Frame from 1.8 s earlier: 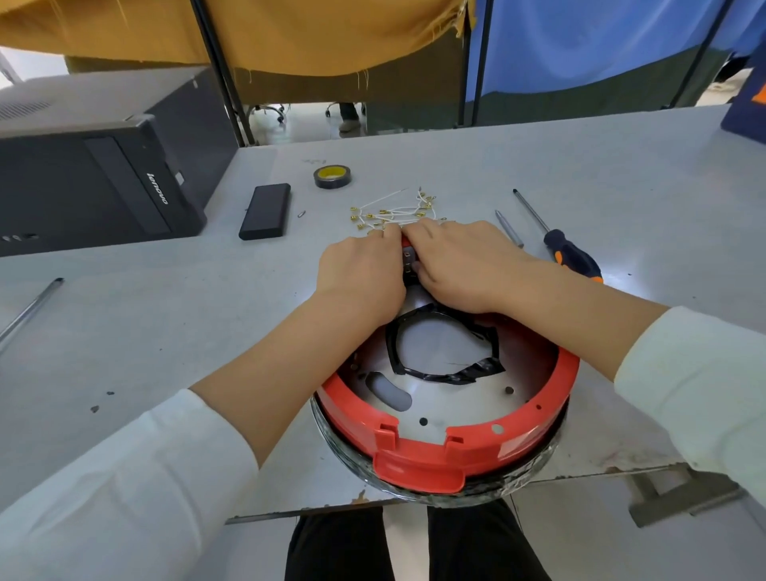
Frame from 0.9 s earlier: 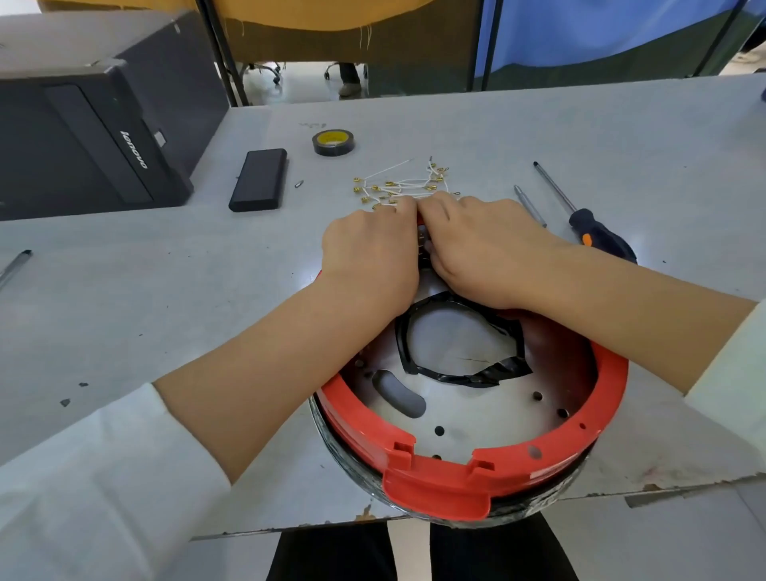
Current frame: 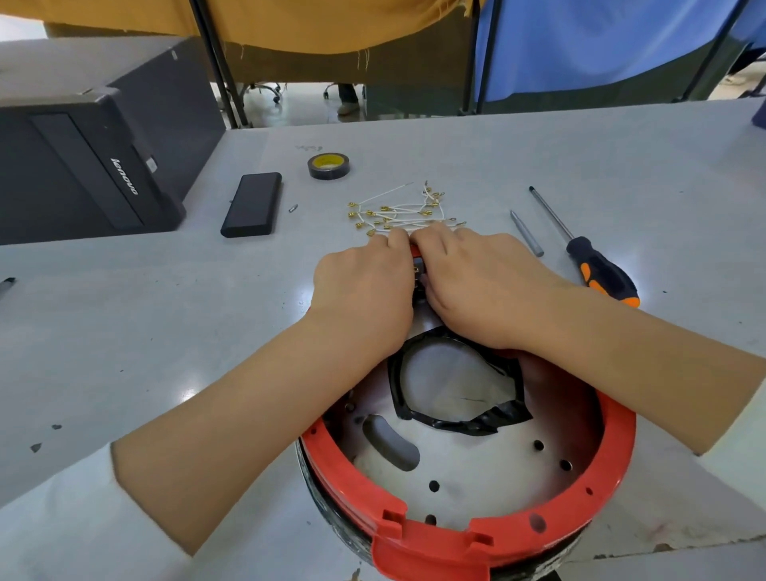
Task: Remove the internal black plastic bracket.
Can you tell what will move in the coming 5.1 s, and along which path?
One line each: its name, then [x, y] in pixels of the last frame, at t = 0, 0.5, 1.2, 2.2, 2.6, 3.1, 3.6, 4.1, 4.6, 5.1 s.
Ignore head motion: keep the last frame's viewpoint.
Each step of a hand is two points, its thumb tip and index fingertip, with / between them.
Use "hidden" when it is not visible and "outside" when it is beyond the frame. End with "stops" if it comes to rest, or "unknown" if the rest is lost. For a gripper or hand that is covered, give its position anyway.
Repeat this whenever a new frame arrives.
small grey plastic switch: [419, 267] [418, 267] [417, 267] [411, 241] [412, 237] [412, 233] [432, 238] [388, 231] [403, 240] [403, 240]
bunch of white wires with brass terminals: [399, 211] [399, 211] [399, 211] [399, 211] [399, 211] [399, 211] [399, 211] [399, 211] [383, 205] [388, 208]
left hand: [383, 278]/[390, 245] [395, 282]/[392, 239] [383, 267]/[389, 242] [380, 259]/[388, 232] [382, 261]/[386, 235] [380, 268]/[394, 202] [380, 270]/[390, 243] [384, 268]/[386, 254] [373, 270]/[381, 255] [392, 264]/[380, 250]
right hand: [423, 271]/[416, 241] [422, 272]/[423, 234] [423, 264]/[420, 246] [418, 258]/[418, 237] [412, 250]/[406, 229] [403, 230]/[407, 241] [427, 256]/[419, 245] [384, 249]/[373, 237] [402, 197]/[406, 197] [426, 262]/[418, 248]

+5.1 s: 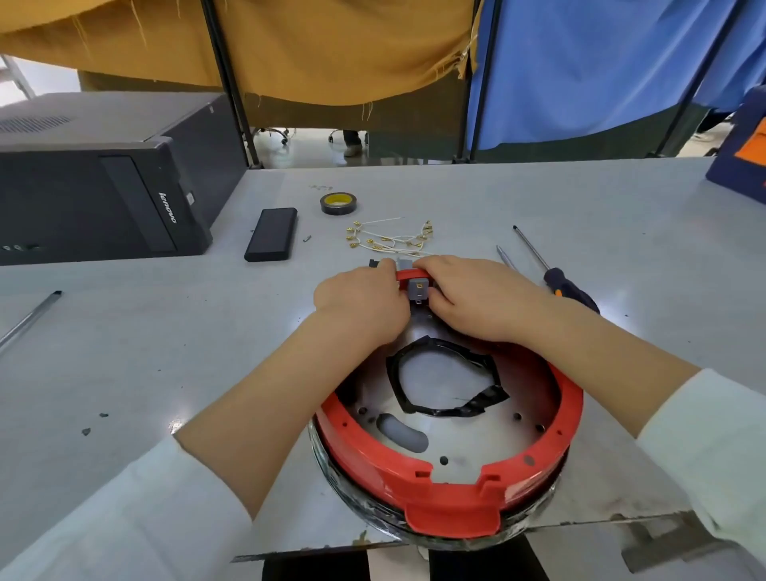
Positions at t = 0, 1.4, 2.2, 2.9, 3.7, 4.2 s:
left hand: [395, 285]/[384, 273] [396, 288]/[399, 273] stops

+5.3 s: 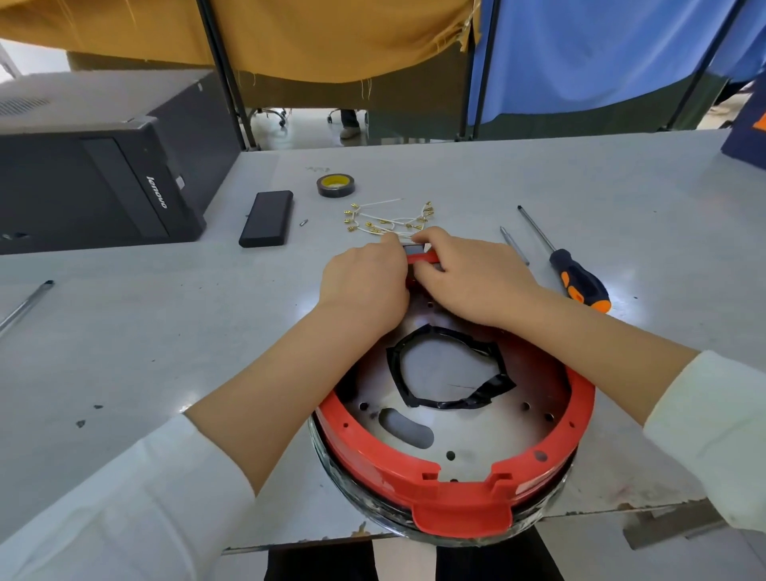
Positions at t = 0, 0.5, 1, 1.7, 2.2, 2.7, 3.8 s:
small grey plastic switch: [414, 249] [414, 242] [442, 232] [404, 240] [412, 242] stops
small grey plastic switch: hidden [443, 275] [443, 275] [443, 275] [443, 275] hidden [416, 277]
left hand: [388, 268]/[391, 256] [393, 272]/[393, 254] [394, 270]/[393, 255] [401, 261]/[398, 238] [397, 262]/[395, 251] [389, 270]/[388, 260] [396, 273]/[393, 266]
right hand: [414, 255]/[411, 239] [410, 258]/[412, 266] [435, 236]/[432, 223] [391, 258]/[388, 250] [400, 257]/[395, 235] [417, 259]/[412, 258] [420, 265]/[422, 267]

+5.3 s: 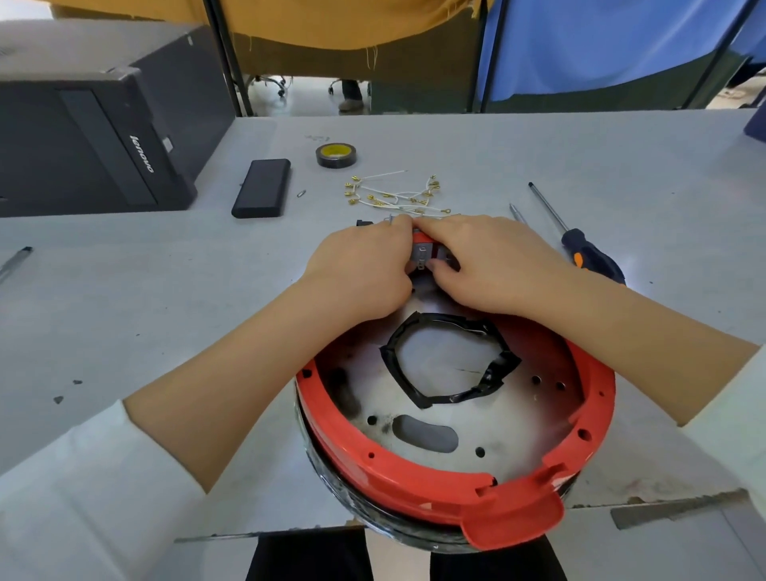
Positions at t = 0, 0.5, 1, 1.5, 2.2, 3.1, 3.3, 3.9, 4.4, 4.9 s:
right hand: [430, 254]/[406, 227] [428, 251]/[412, 231] [426, 250]/[407, 229] [428, 247]/[407, 213] [428, 260]/[415, 218] [426, 266]/[421, 221] [425, 268]/[421, 223] [428, 253]/[410, 212] stops

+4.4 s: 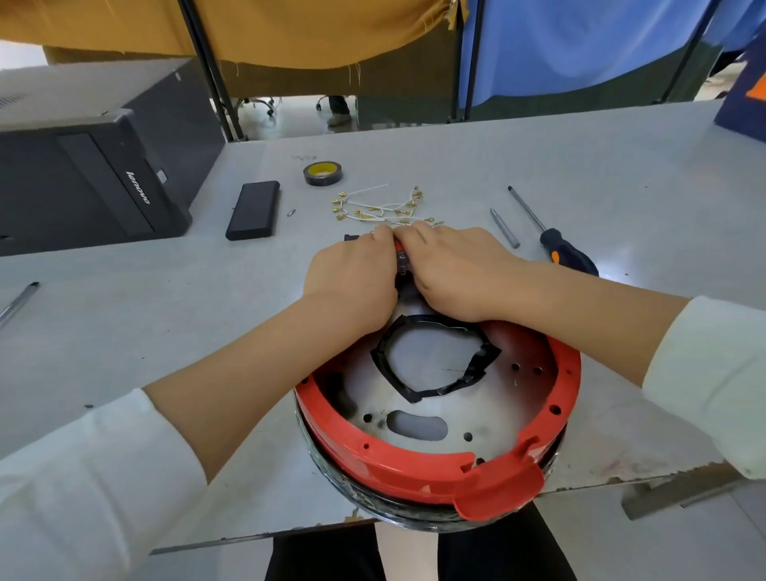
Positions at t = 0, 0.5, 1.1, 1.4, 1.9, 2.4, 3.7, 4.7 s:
small grey plastic switch: [402, 264] [402, 259] [399, 259] [401, 262] [397, 234] [392, 230] hidden hidden
small grey plastic switch: hidden hidden hidden hidden hidden [404, 256] [404, 256] [381, 262]
left hand: [378, 266]/[379, 245] [381, 265]/[383, 247] [377, 263]/[378, 242] [378, 262]/[383, 243] [371, 254]/[373, 225] [375, 258]/[369, 219] [369, 267]/[359, 252] [362, 263]/[365, 254]
right hand: [412, 262]/[394, 228] [409, 268]/[395, 228] [412, 263]/[394, 222] [410, 267]/[397, 222] [403, 238]/[391, 212] [381, 237]/[392, 241] [428, 259]/[424, 244] [387, 254]/[401, 243]

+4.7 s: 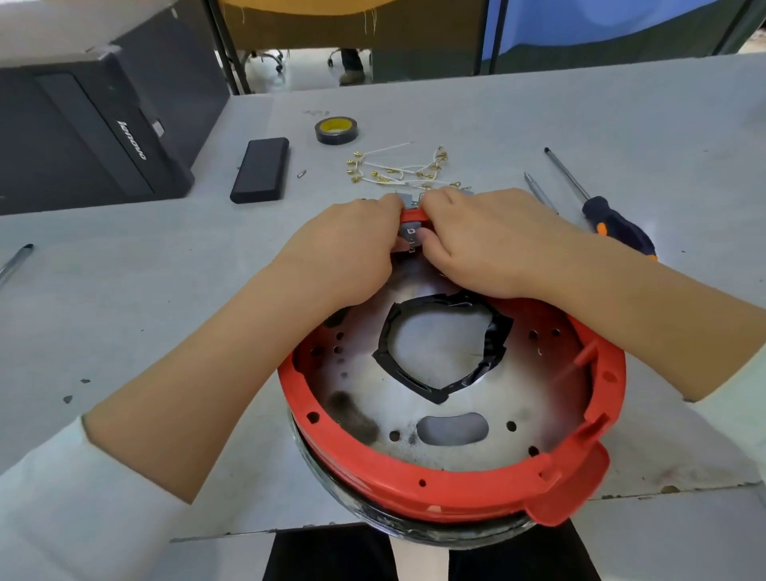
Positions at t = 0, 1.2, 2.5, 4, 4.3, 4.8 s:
round metal cooker base with red plastic rim: [449, 369] [456, 362] [453, 354] stops
small grey plastic switch: [410, 231] [418, 229] [419, 230] [422, 221] [420, 185] [424, 178]
left hand: [382, 232]/[386, 222] [388, 231]/[394, 211] [387, 217]/[376, 227] [374, 224]/[387, 220] [376, 224]/[383, 212] [391, 232]/[396, 202]
right hand: [412, 222]/[427, 211] [419, 224]/[435, 203] [424, 222]/[436, 209] [434, 220]/[438, 205] [416, 202]/[435, 210] [407, 171]/[415, 184]

